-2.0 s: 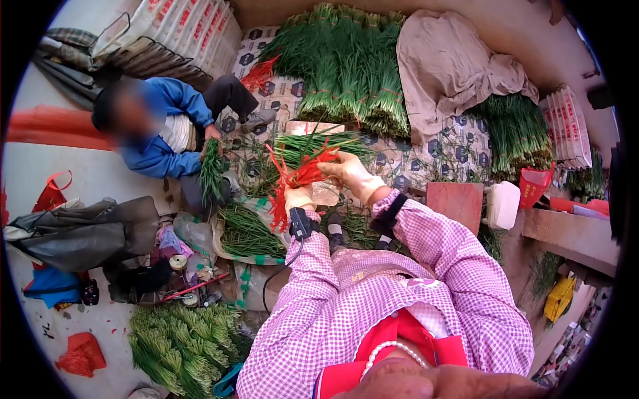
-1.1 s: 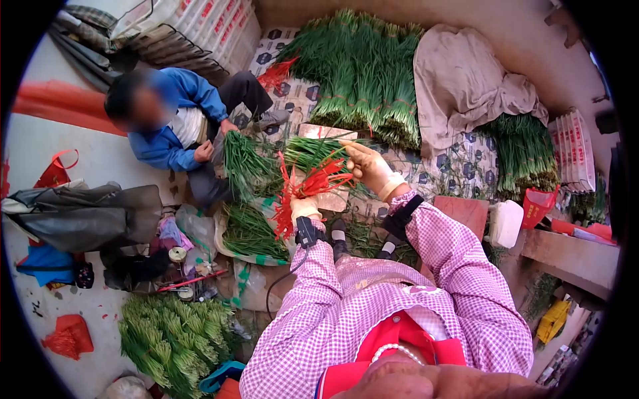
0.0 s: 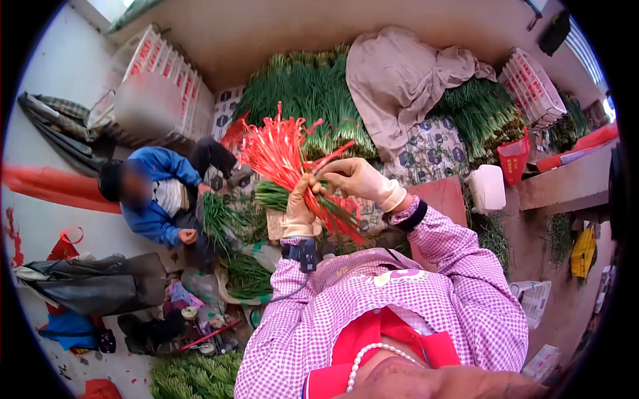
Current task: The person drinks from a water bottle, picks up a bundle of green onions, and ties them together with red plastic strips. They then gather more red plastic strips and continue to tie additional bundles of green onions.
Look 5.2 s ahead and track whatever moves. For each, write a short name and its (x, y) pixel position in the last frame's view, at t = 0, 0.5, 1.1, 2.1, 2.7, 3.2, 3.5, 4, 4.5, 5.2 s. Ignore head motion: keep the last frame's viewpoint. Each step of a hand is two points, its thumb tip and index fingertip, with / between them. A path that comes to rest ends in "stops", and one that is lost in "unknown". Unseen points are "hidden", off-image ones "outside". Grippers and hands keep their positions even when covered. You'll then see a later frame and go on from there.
bundle of red plastic strips: (298, 180) (323, 172) (351, 167) (350, 145) (347, 147) (346, 148) (347, 148) (348, 149) (347, 154) (363, 159)
loose green onion leaves: (334, 208) (357, 221) (362, 220) (372, 187) (382, 187) (378, 172) (379, 171) (382, 167) (381, 166) (385, 160)
left hand: (301, 173)/(308, 177) (336, 177)/(341, 183) (356, 169)/(359, 175) (362, 137)/(360, 144) (359, 140)/(364, 147) (360, 142)/(366, 146) (363, 144)/(369, 148) (362, 145)/(369, 148) (361, 150)/(365, 146) (373, 159)/(379, 162)
right hand: (326, 172)/(318, 173) (343, 141)/(341, 144) (390, 110)/(386, 115) (382, 196)/(397, 191) (389, 182)/(394, 176) (387, 178)/(387, 175) (390, 173)/(390, 172) (388, 171)/(392, 167) (389, 171)/(389, 164) (394, 160)/(396, 162)

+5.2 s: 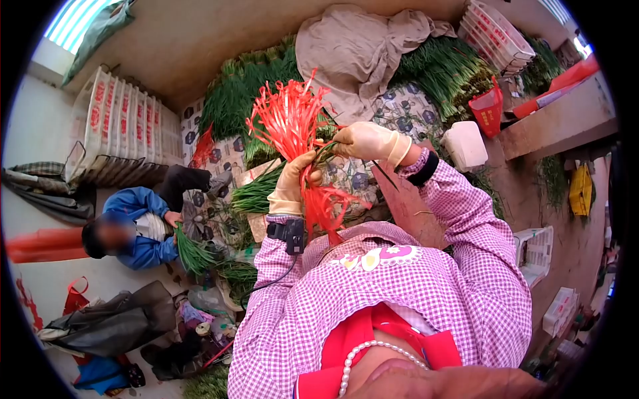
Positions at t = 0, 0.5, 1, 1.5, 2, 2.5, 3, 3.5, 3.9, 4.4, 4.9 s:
bundle of red plastic strips: (302, 155) (284, 157) (271, 156) (311, 160) (334, 132) (343, 161) (328, 172) (315, 172) (321, 166) (315, 178) (307, 184)
loose green onion leaves: (326, 150) (355, 110) hidden hidden hidden hidden hidden hidden hidden hidden hidden
left hand: (311, 152)/(320, 152) (287, 151)/(300, 139) (262, 135)/(266, 127) (295, 165)/(311, 156) (321, 144)/(349, 146) (293, 138)/(298, 128) (344, 175)/(344, 173) (328, 174)/(326, 173) (329, 174)/(327, 171) (330, 175)/(330, 177) (315, 175)/(318, 173)
right hand: (334, 147)/(339, 148) (383, 105)/(384, 111) (391, 207)/(387, 184) (314, 177)/(290, 162) (324, 119)/(324, 123) (333, 113)/(332, 120) (332, 126)/(322, 127) (383, 94)/(375, 95) (347, 119)/(346, 118) (343, 162)/(343, 135) (370, 167)/(363, 167)

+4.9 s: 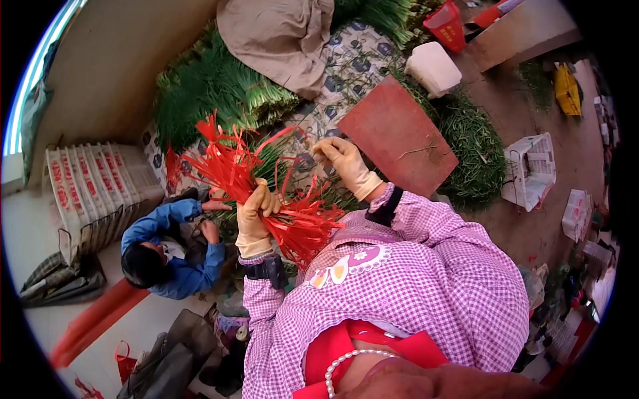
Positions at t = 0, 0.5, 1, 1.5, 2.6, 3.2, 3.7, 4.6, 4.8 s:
bundle of red plastic strips: (255, 198) (266, 192) (260, 190) (250, 185) (283, 102) (268, 7) outside (366, 6) (361, 16)
left hand: (258, 184)/(262, 180) (266, 182)/(270, 180) (266, 181)/(269, 180) (251, 170)/(262, 165) (247, 72)/(254, 74) outside outside (364, 1)/(366, 4) (359, 13)/(361, 15)
right hand: (321, 145)/(314, 147) (277, 177)/(280, 188) (274, 183)/(276, 183) (268, 191)/(276, 184) (373, 116)/(370, 125) (377, 75)/(377, 75) (378, 67)/(378, 69) (399, 55)/(400, 55) (396, 67)/(396, 68)

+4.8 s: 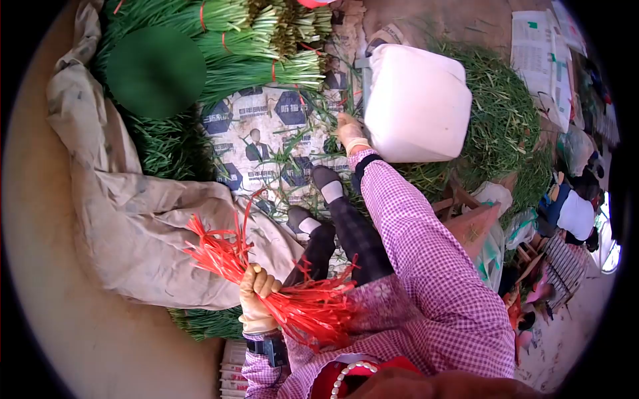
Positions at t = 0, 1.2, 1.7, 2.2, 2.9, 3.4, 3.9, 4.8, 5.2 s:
bundle of red plastic strips: (268, 289) (264, 259) (264, 254) (260, 253) (249, 276) (213, 337) outside hidden hidden
left hand: (247, 266)/(255, 269) (246, 242)/(255, 244) (243, 239)/(249, 241) (241, 238)/(247, 239) (227, 263)/(233, 264) (195, 325)/(202, 327) outside unknown
right hand: (337, 115)/(337, 113) (282, 244)/(284, 245) (296, 90)/(302, 90) (289, 100)/(293, 96) (393, 199)/(386, 188) (325, 204)/(316, 189) outside unknown

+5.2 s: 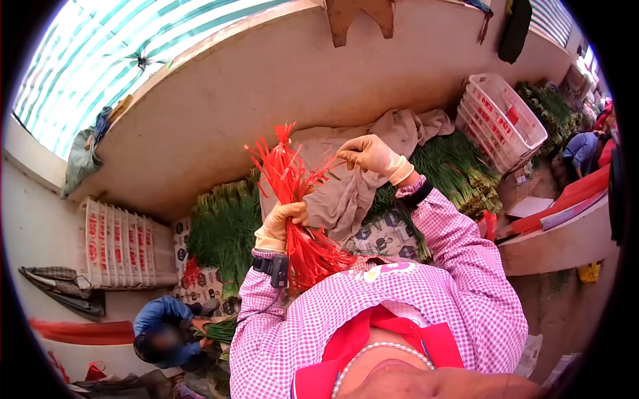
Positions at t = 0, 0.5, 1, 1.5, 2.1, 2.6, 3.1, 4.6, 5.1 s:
bundle of red plastic strips: (296, 214) (301, 216) (305, 221) (310, 242) (324, 228) (321, 223) (322, 223) (317, 206) (325, 198)
left hand: (302, 202)/(311, 189) (306, 198)/(313, 190) (313, 211)/(319, 203) (313, 230)/(325, 223) (331, 220)/(338, 214) (326, 218)/(330, 208) (327, 215)/(336, 206) (323, 194)/(329, 192) (336, 204)/(335, 202)
right hand: (342, 153)/(339, 156) (318, 168)/(312, 165) (349, 199)/(341, 193) (357, 213)/(358, 216) (345, 212)/(343, 214) (337, 205)/(338, 202) (351, 182)/(350, 179) (352, 224)/(343, 223) (347, 159)/(346, 150)

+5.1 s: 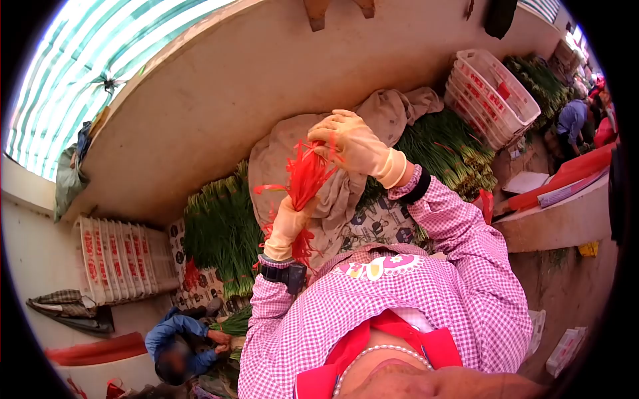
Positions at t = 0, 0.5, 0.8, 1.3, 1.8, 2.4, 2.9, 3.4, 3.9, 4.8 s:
bundle of red plastic strips: (302, 195) (295, 216) (299, 262) (296, 268) (335, 239) (310, 215) (309, 214) (309, 215) (305, 220) (305, 224)
left hand: (316, 199)/(316, 197) (307, 215)/(309, 205) (328, 256)/(327, 248) (326, 265)/(325, 257) (327, 255)/(324, 250) (328, 222)/(327, 222) (329, 217)/(331, 222) (326, 216)/(329, 226) (320, 215)/(321, 226) (318, 217)/(324, 224)
right hand: (321, 149)/(318, 139) (348, 189)/(347, 181) (357, 242)/(357, 237) (350, 254)/(354, 248) (365, 228)/(371, 223) (333, 225)/(332, 223) (336, 223)/(332, 220) (336, 225)/(339, 230) (332, 215)/(332, 218) (346, 200)/(346, 198)

